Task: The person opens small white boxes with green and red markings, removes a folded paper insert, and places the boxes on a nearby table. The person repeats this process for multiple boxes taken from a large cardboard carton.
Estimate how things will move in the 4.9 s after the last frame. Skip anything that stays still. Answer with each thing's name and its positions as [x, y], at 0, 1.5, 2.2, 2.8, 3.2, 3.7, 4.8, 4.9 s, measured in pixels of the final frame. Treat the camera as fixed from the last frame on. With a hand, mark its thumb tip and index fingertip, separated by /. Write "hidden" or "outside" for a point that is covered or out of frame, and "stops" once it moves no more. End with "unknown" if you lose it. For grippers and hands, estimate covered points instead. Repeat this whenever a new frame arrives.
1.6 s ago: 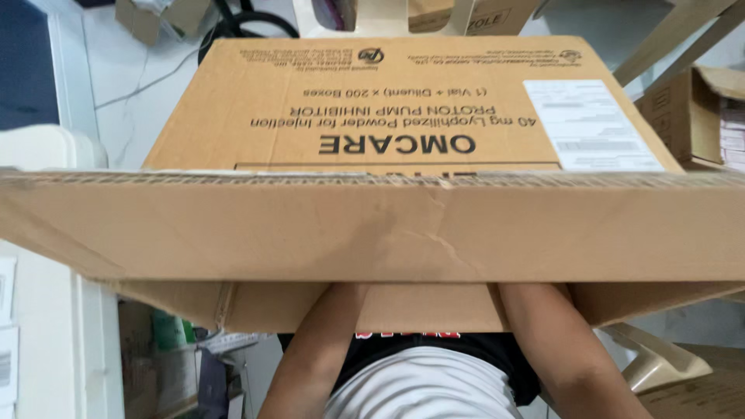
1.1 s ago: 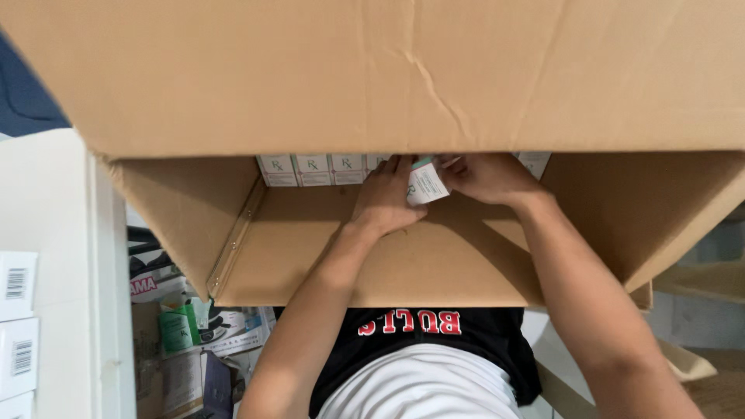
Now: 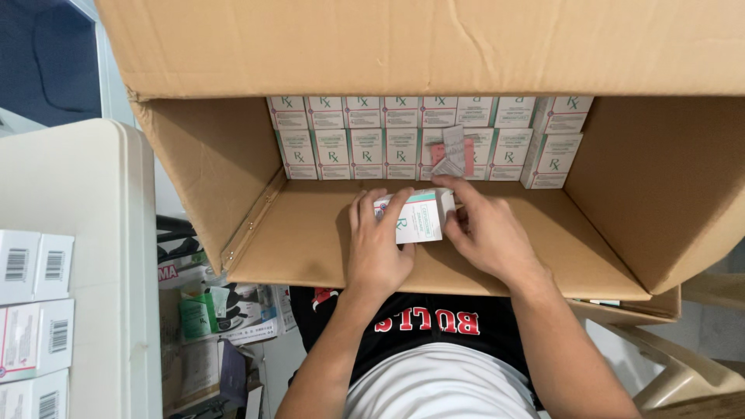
small white Rx box with green and red markings: [416, 216] [424, 214] [428, 209] [427, 205] [425, 204] [425, 204] [424, 239] [425, 240]
left hand: [407, 242]/[409, 190] [431, 242]/[409, 187] [426, 234]/[402, 186] [421, 237]/[418, 184] [415, 235]/[421, 193] [414, 236]/[416, 191] [439, 249]/[405, 192] [437, 246]/[404, 195]
right hand: [450, 223]/[438, 180] [436, 224]/[435, 213] [460, 193]/[462, 199] [459, 194]/[455, 189] [452, 199]/[452, 193] [453, 198]/[452, 192] [449, 207]/[450, 184] [448, 208]/[448, 186]

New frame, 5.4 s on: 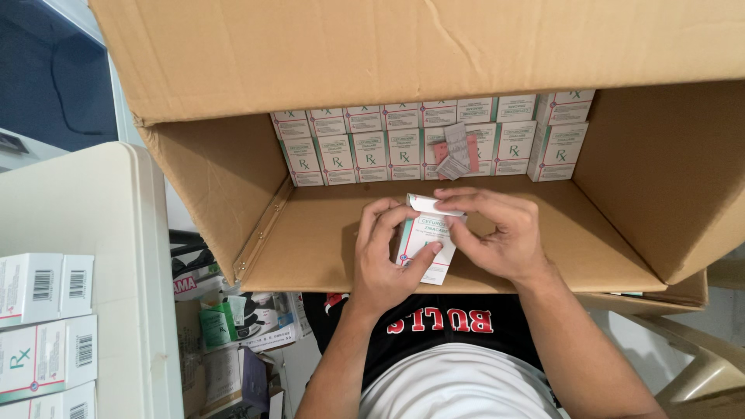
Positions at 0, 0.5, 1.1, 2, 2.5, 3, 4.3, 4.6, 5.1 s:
small white Rx box with green and red markings: [428, 242] [431, 240] [422, 235] [424, 227] [420, 221] [415, 229] [395, 235] [383, 251] outside
left hand: [437, 247]/[413, 212] [439, 249]/[416, 214] [432, 240]/[395, 194] [433, 236]/[399, 198] [440, 241]/[393, 204] [434, 245]/[397, 201] [377, 215]/[367, 194] [413, 279]/[374, 225] [57, 388]/outside
right hand: [453, 217]/[444, 202] [454, 210]/[455, 197] [445, 223]/[438, 207] [443, 221]/[441, 209] [439, 224]/[447, 210] [444, 220]/[458, 220] [411, 283]/[393, 224] [416, 281]/[393, 230] [394, 308]/[383, 263]

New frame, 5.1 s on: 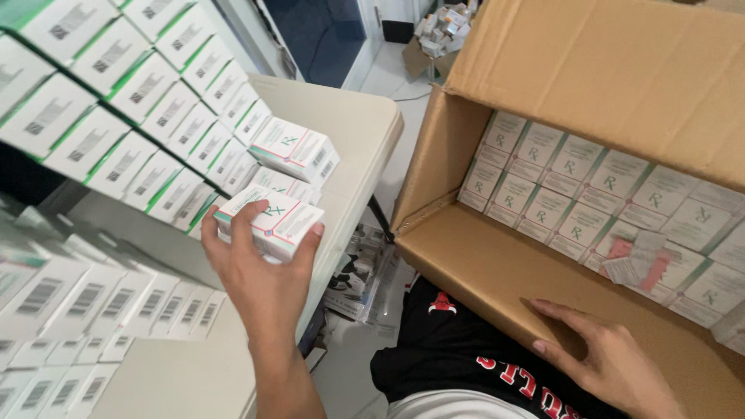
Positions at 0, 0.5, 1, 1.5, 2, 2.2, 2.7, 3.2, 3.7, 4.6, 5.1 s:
small white Rx box with green and red markings: [270, 221] [272, 192] [262, 185] [288, 191] stops
small white Rx box with green and red markings: outside outside outside outside outside outside outside [724, 235] [712, 244] [735, 234] [715, 234]
left hand: [321, 231]/[267, 203] [315, 207]/[262, 181] [307, 202]/[284, 167] [345, 195]/[301, 153] [628, 272]/[645, 262] [633, 260]/[653, 236] [637, 273]/[649, 249] [658, 276]/[665, 206] [621, 280]/[657, 224] [625, 259]/[647, 212] [625, 254]/[640, 210]
right hand: [533, 343]/[538, 300] [533, 341]/[539, 314] [530, 342]/[535, 314] [537, 348]/[543, 319] [564, 351]/[558, 332] [606, 353]/[586, 335] outside [683, 249]/[697, 226] [672, 270]/[684, 244] [704, 262]/[699, 244] [689, 256]/[694, 240]

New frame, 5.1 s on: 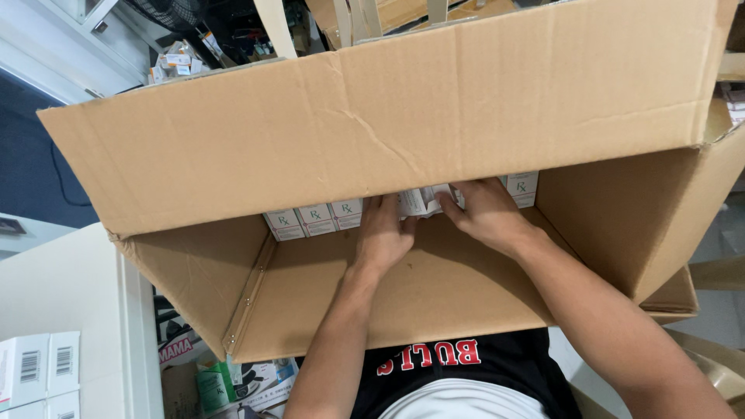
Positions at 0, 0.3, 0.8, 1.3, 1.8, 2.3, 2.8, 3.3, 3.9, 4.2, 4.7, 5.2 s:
small white Rx box with green and red markings: [421, 201] [420, 202] [427, 207] [420, 205] [415, 209] [413, 226] [360, 303] [357, 297] [362, 306] [360, 303] [352, 297] [358, 280]
white plastic tray with ampoule: hidden hidden hidden hidden hidden hidden [378, 297] [382, 287] [395, 303] [397, 297] [411, 290] [407, 266]
left hand: [412, 218]/[397, 178] [411, 219]/[396, 181] [412, 226]/[408, 182] [409, 224]/[400, 185] [412, 229]/[398, 179] [421, 248]/[404, 187] [406, 337]/[357, 256] [381, 322]/[361, 262] [378, 332]/[371, 270] [374, 324]/[372, 261] [368, 322]/[358, 257] [375, 301]/[333, 263]
right hand: [443, 199]/[440, 181] [440, 201]/[439, 180] [445, 188]/[447, 177] [436, 209]/[431, 198] [433, 216]/[427, 188] [438, 239]/[417, 199] [396, 325]/[383, 291] [411, 301]/[376, 293] [406, 304]/[404, 291] [407, 300]/[397, 286] [418, 291]/[397, 272] [405, 273]/[397, 235]

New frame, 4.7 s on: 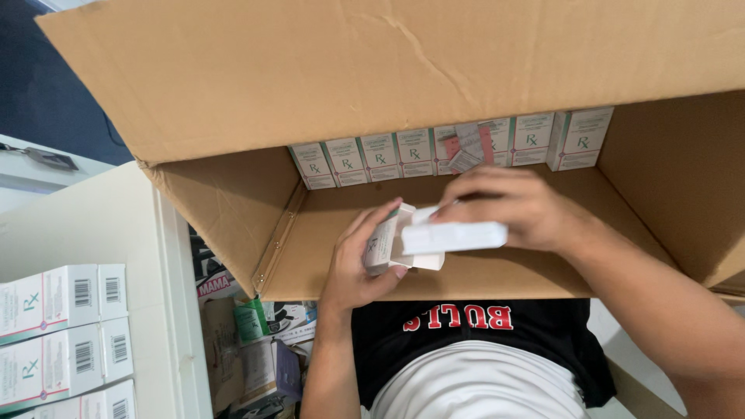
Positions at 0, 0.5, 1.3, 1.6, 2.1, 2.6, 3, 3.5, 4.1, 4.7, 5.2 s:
small white Rx box with green and red markings: [392, 240] [398, 223] [424, 229] [414, 221] [435, 232] [428, 231] [435, 237] [431, 240] [434, 242] [432, 243] [415, 240]
white plastic tray with ampoule: [454, 237] [452, 211] [446, 208] [425, 206] hidden hidden hidden hidden hidden hidden hidden
left hand: [404, 268]/[397, 201] [412, 248]/[371, 206] [445, 237]/[405, 203] [438, 227]/[390, 192] [424, 226]/[382, 204] [407, 219]/[390, 205] [403, 218]/[403, 204] [403, 224]/[372, 187] [406, 227]/[404, 206] [402, 225]/[403, 211] [459, 294]/[404, 220]
right hand: [461, 239]/[441, 217] [449, 219]/[444, 177] [434, 221]/[445, 187] [436, 226]/[439, 181] [434, 233]/[436, 174] [437, 213]/[454, 176] [435, 204]/[456, 182] [436, 215]/[434, 207] [441, 206]/[433, 202] [440, 216]/[437, 208] [438, 217]/[426, 189]

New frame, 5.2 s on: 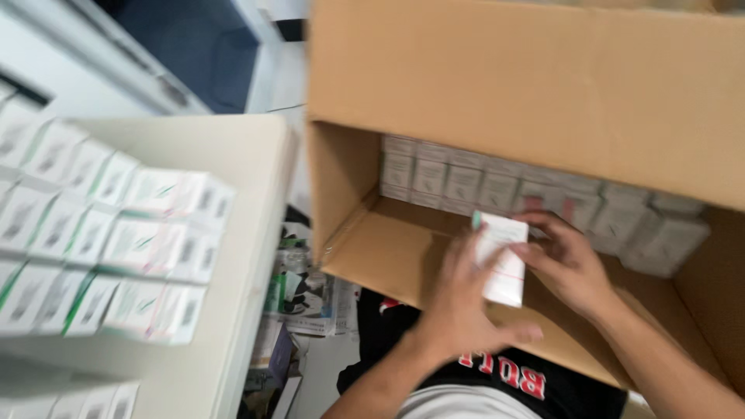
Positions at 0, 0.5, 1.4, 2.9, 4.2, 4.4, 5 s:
small white Rx box with green and red markings: [499, 258] [194, 288] [96, 314] hidden hidden hidden hidden
small white Rx box with green and red markings: [668, 246] hidden hidden [616, 231] [504, 246] [502, 246] [507, 236]
left hand: [523, 322]/[496, 238] [295, 305]/[213, 281] [255, 270]/[220, 262] [534, 253]/[539, 212] [494, 269]/[494, 220] [492, 267]/[493, 220] [501, 266]/[483, 212]
right hand: [515, 251]/[510, 223] [488, 291]/[474, 242] [465, 310]/[450, 275] [621, 241]/[639, 210] [545, 252]/[524, 238] [526, 261]/[520, 241] [522, 268]/[521, 254]

